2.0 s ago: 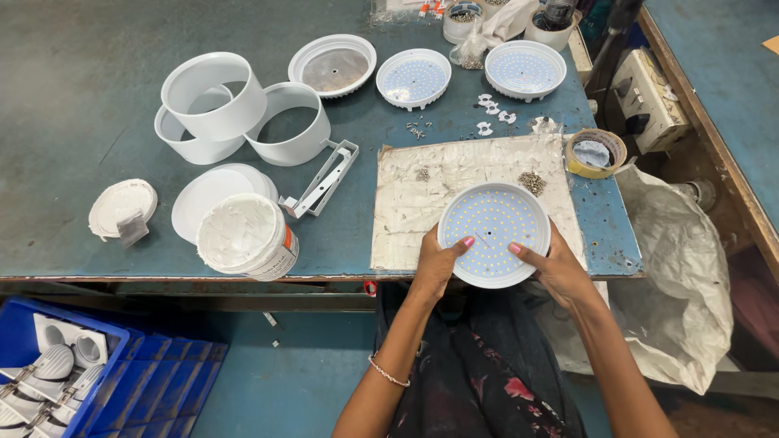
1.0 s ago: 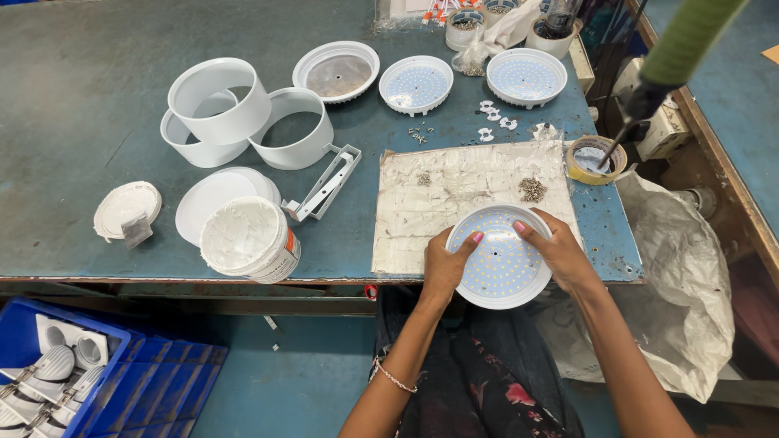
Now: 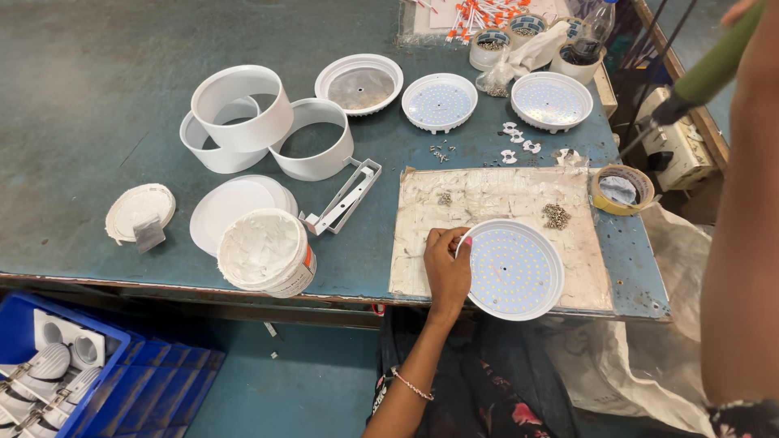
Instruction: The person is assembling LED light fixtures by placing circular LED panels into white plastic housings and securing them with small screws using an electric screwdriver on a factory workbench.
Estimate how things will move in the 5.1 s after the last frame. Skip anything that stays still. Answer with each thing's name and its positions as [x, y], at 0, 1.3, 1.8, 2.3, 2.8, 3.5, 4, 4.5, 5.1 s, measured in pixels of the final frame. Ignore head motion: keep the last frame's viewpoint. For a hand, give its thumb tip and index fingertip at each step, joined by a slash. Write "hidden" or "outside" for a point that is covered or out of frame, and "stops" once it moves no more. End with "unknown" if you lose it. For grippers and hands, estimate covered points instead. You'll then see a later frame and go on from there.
green electric screwdriver: [716, 71] [721, 231] [701, 233] [734, 240] [722, 251] [755, 253] outside outside [663, 125]
small metal screw: hidden hidden hidden hidden hidden hidden [544, 276] [545, 265] [520, 237]
left hand: [469, 240]/[470, 232] [499, 180]/[493, 179] [565, 289]/[568, 279] [444, 138]/[446, 138] [438, 200]/[429, 201] [484, 232]/[486, 226] [546, 283]/[541, 244] [543, 267]/[546, 233] [498, 243]/[523, 212]
right hand: [693, 70]/[688, 82] [744, 210]/[725, 226] [738, 200]/[730, 231] [777, 201]/[746, 228] [747, 222]/[733, 238] outside/[765, 201] outside/[752, 194] outside/[715, 179] [650, 135]/[600, 127]

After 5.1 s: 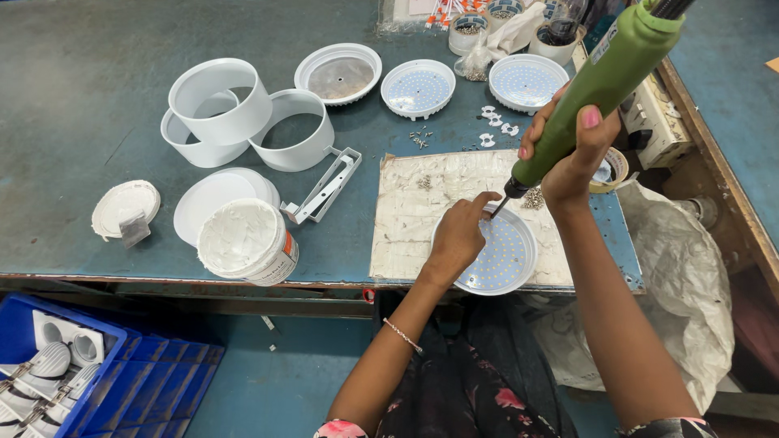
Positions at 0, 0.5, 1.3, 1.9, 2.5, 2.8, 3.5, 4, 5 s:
round white housing with LED panel: [486, 249] [486, 249] [485, 249] [485, 249] [484, 252] [472, 267] [472, 254] stops
green electric screwdriver: [590, 97] [586, 95] [539, 79] [565, 90] [649, 127] [640, 146] [608, 181] [602, 186] [596, 183]
left hand: [474, 228]/[497, 197] [472, 225]/[492, 197] [439, 234]/[433, 236] [443, 231]/[435, 226] [438, 244]/[434, 235] [442, 229]/[440, 223] [435, 224]/[432, 217] stops
right hand: [595, 111]/[556, 106] [589, 106]/[551, 104] [492, 101]/[506, 103] [526, 102]/[529, 108] [659, 149]/[624, 124] [672, 169]/[609, 155] [652, 203]/[590, 181] [657, 213]/[594, 184] [644, 215]/[568, 189]

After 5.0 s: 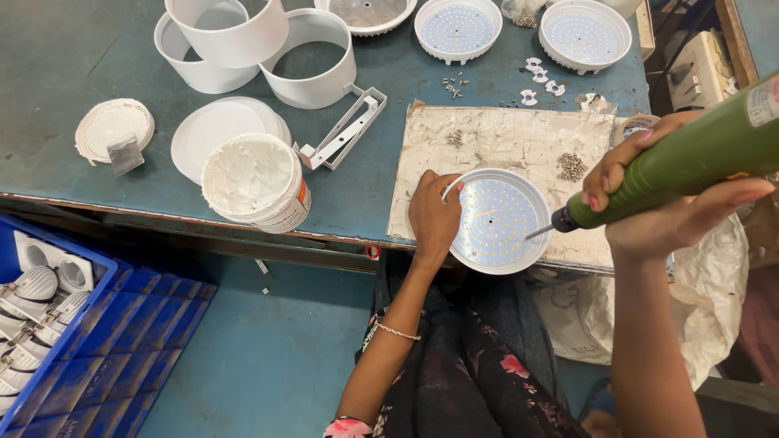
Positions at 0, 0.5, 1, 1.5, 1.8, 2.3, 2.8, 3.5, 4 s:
green electric screwdriver: [691, 156] [684, 151] [681, 143] [703, 132] [700, 130] [698, 147] [685, 162] [697, 161] [691, 159]
right hand: [757, 202]/[643, 160] [702, 184]/[625, 159] [712, 191]/[624, 152] [736, 175]/[633, 151] [729, 181]/[624, 156] [744, 202]/[639, 158] [727, 216]/[630, 161] [695, 211]/[636, 174] [712, 211]/[618, 169]

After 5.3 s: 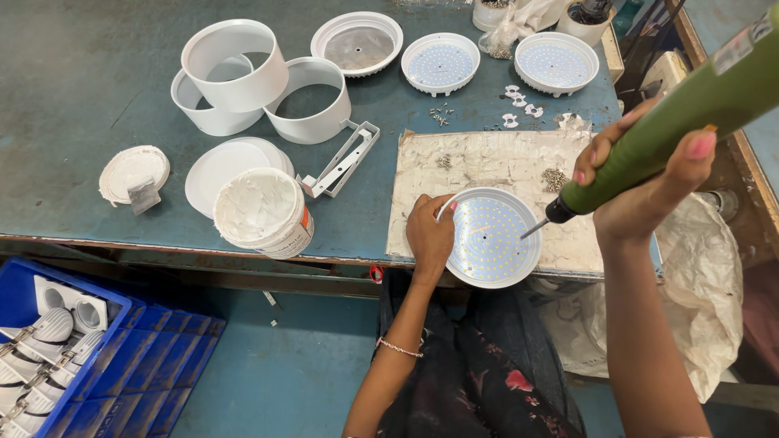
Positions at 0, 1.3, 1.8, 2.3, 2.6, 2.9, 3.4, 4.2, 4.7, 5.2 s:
green electric screwdriver: [669, 124] [612, 73] [588, 88] [574, 75] [592, 84] [579, 72] [592, 79] [583, 70] [588, 76] [588, 76]
right hand: [708, 158]/[627, 147] [615, 94]/[569, 105] [576, 110]/[548, 113] [567, 96]/[535, 108] [583, 107]/[554, 102] [583, 85]/[542, 104] [596, 90]/[553, 102] [591, 83]/[543, 96] [592, 97]/[547, 97] [597, 89]/[547, 100]

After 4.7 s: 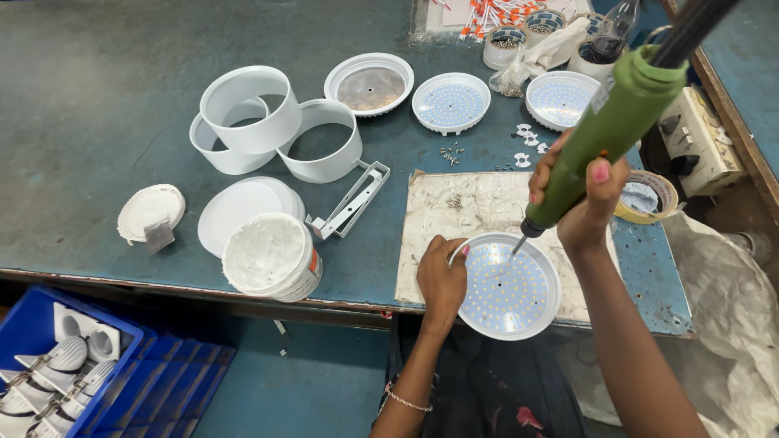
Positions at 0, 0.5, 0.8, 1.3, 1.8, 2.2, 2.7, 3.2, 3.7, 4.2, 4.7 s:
green electric screwdriver: [599, 140] [599, 139] [601, 141] [590, 140] [562, 131] [603, 150] [583, 145] [593, 144] [580, 139] [605, 162] [580, 140]
right hand: [603, 165]/[558, 155] [609, 157]/[558, 157] [609, 158]/[561, 158] [592, 155]/[549, 154] [569, 153]/[524, 167] [604, 178]/[561, 156] [587, 152]/[554, 154] [603, 156]/[556, 159] [588, 155]/[539, 163] [605, 192]/[561, 169] [588, 148]/[545, 156]

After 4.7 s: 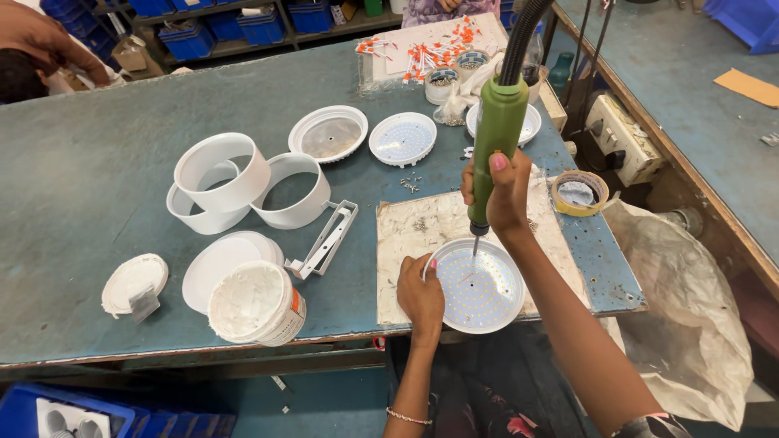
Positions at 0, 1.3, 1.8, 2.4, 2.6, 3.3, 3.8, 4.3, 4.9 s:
green electric screwdriver: [497, 148] [517, 131] [577, 139] [645, 161] [665, 188] [673, 255] [682, 252] stops
left hand: [433, 262]/[431, 256] [433, 264]/[424, 252] [497, 283]/[488, 272] [402, 239]/[402, 233] [407, 231]/[403, 225] [411, 270]/[410, 264] [422, 265]/[418, 264] [545, 360]/[529, 342] [552, 369]/[534, 345]
right hand: [499, 153]/[476, 166] [521, 132]/[499, 146] [609, 151]/[542, 168] [685, 189]/[600, 196] [728, 219]/[626, 228] [711, 227]/[656, 258] [739, 265]/[652, 260] [771, 257]/[646, 269] [766, 264]/[641, 280]

